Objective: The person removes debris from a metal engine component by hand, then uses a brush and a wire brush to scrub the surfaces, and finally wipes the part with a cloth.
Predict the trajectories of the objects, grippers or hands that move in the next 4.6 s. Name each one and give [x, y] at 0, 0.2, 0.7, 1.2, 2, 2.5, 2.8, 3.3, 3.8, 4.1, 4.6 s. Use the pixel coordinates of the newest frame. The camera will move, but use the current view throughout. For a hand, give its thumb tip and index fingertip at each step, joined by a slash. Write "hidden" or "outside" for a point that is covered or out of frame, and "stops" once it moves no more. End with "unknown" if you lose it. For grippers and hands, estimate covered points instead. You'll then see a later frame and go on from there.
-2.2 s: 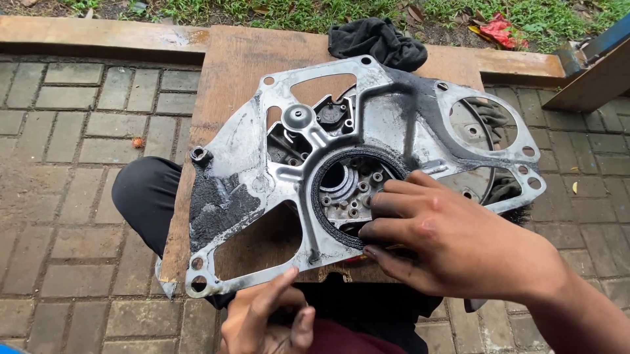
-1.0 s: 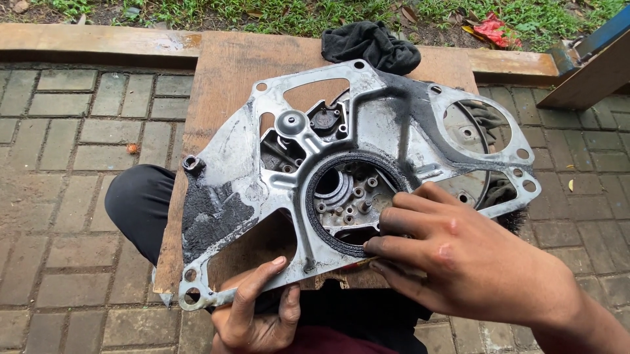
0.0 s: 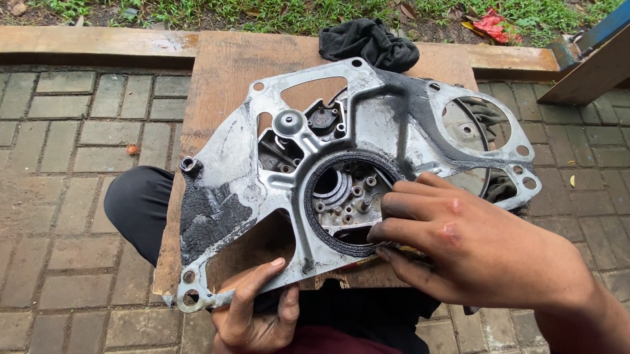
black sticky seal strip: [343, 247] [342, 246] [342, 247] [344, 247] [344, 247] [344, 241] [356, 238] [363, 230] stops
left hand: [293, 289]/[274, 264] [293, 289]/[276, 264] [293, 290]/[276, 264] [293, 289]/[276, 263] [277, 303]/[265, 304] [345, 319]/[328, 294] [368, 260]/[332, 247] [363, 250]/[344, 250] [364, 240]/[339, 241] [358, 241]/[337, 243] [366, 243]/[352, 242]
right hand: [377, 256]/[379, 248] [371, 263]/[389, 258] [368, 250]/[387, 246] [375, 264]/[380, 255] [369, 245]/[392, 244] [369, 235]/[386, 235] [368, 236]/[382, 239] [374, 243]/[377, 239] [373, 251]/[380, 244] [373, 251]/[382, 250] [367, 241]/[379, 238]

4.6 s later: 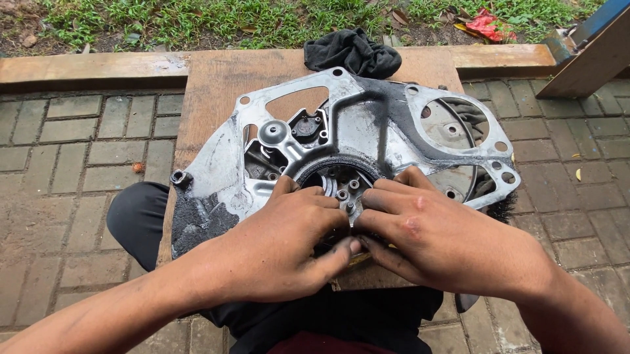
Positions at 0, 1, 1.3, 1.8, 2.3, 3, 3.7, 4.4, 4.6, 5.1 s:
black sticky seal strip: [353, 234] [353, 234] [360, 235] [360, 235] [363, 225] [369, 210] [378, 197] [376, 183] [369, 181] [353, 189]
left hand: [355, 248]/[343, 247] [353, 250]/[332, 248] [357, 254]/[346, 250] [352, 244]/[337, 244] [348, 241]/[333, 243] [346, 226]/[331, 227] [348, 212]/[337, 211] [321, 172]/[304, 204] [317, 182]/[306, 193] [293, 186]/[290, 188]
right hand: [357, 246]/[369, 242] [361, 249]/[369, 242] [366, 243]/[383, 239] [366, 252]/[374, 242] [375, 235]/[397, 236] [400, 209]/[409, 207] [408, 191]/[416, 180] [414, 190]/[419, 170] [393, 207]/[398, 188] [379, 204]/[381, 194]

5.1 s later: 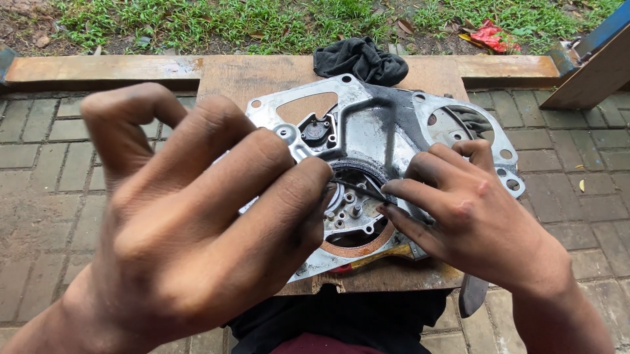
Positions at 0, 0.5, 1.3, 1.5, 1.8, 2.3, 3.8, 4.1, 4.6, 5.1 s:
black sticky seal strip: [360, 190] [354, 184] [389, 184] [396, 184] [409, 191] [439, 180] [438, 231] [370, 208] [328, 180] [316, 167]
left hand: [308, 181]/[303, 185] [306, 181]/[293, 186] [337, 220]/[322, 214] [340, 233]/[327, 227] [348, 246]/[327, 239] [369, 183]/[340, 180] [364, 152]/[345, 145] [350, 129]/[326, 133] [325, 115]/[316, 112] [311, 133]/[312, 114]
right hand: [384, 207]/[387, 196] [397, 204]/[403, 197] [430, 145]/[435, 146] [436, 141]/[440, 139] [463, 153]/[456, 128] [519, 185]/[499, 147] [494, 288]/[498, 255] [395, 286]/[392, 263] [382, 227]/[376, 215] [330, 179]/[333, 155]

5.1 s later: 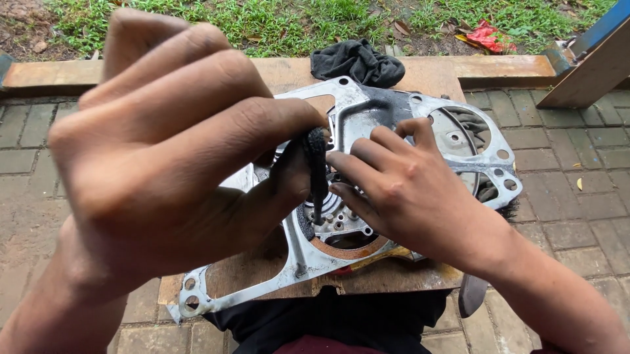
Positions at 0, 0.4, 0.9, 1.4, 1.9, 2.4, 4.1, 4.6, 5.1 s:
black sticky seal strip: [317, 172] [295, 177] [278, 191] [303, 194] [307, 211] [318, 209] [467, 197] [325, 215] [316, 216]
left hand: [314, 142]/[313, 121] [284, 135]/[284, 120] [287, 139]/[285, 126] [299, 165]/[300, 153] [323, 183]/[332, 167] [324, 175]/[314, 171] [300, 242]/[289, 237] [321, 205]/[318, 205] [316, 190]/[316, 190]
right hand: [331, 183]/[333, 159] [322, 176]/[330, 168] [320, 166]/[332, 163] [327, 165]/[332, 160] [334, 168]/[331, 158] [337, 169]/[339, 161] [582, 149]/[572, 138] [327, 221]/[325, 202] [322, 223]/[323, 216]

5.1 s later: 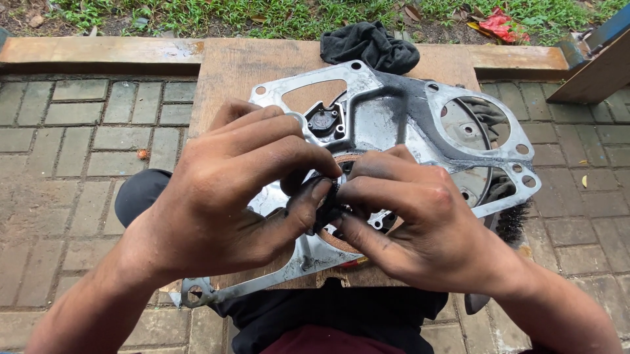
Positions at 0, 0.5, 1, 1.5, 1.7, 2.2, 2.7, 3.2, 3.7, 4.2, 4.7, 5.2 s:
black sticky seal strip: [328, 204] [351, 181] [337, 189] [320, 205] [316, 206] [332, 195] [345, 187] [357, 215] [349, 206] [324, 199] [311, 186] [314, 182]
left hand: [330, 176]/[330, 176] [329, 232]/[294, 232] [303, 170]/[286, 173] [323, 177]/[299, 185] [319, 177]/[291, 189] [312, 229]/[313, 192] [309, 178]/[292, 214] [289, 153]/[324, 187] [312, 199]/[299, 197] [309, 172]/[298, 175] [304, 173]/[307, 166] [301, 207]/[286, 195]
right hand: [332, 211]/[334, 203] [368, 174]/[361, 158] [350, 195]/[346, 178] [324, 209]/[319, 187] [312, 210]/[316, 205] [349, 185]/[332, 166] [361, 176]/[340, 161] [372, 197]/[356, 184] [362, 189]/[345, 176] [337, 207]/[322, 184] [318, 192]/[310, 179] [328, 188]/[315, 176]

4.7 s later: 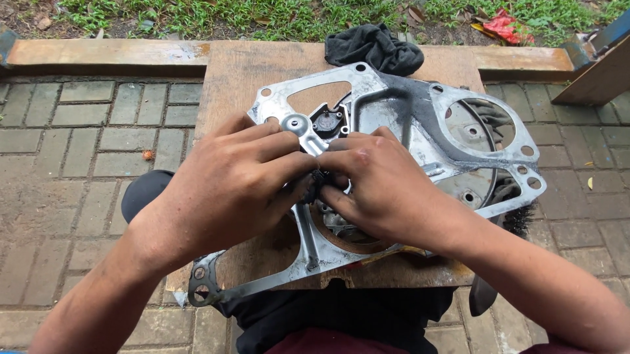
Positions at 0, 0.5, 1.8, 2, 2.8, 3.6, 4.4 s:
black sticky seal strip: [316, 185] [319, 181] [428, 251] [419, 251] [389, 239] [363, 180] [351, 148]
left hand: [309, 172]/[313, 165] [306, 206]/[290, 195] [328, 183]/[307, 186] [387, 270]/[390, 190] [380, 247]/[373, 232] [233, 158]/[247, 150] [150, 127]/[154, 124]
right hand: [323, 191]/[315, 178] [333, 187]/[320, 175] [423, 238]/[423, 222] [408, 236]/[427, 206] [386, 248]/[388, 225] [494, 192]/[485, 174] [566, 173]/[558, 173]

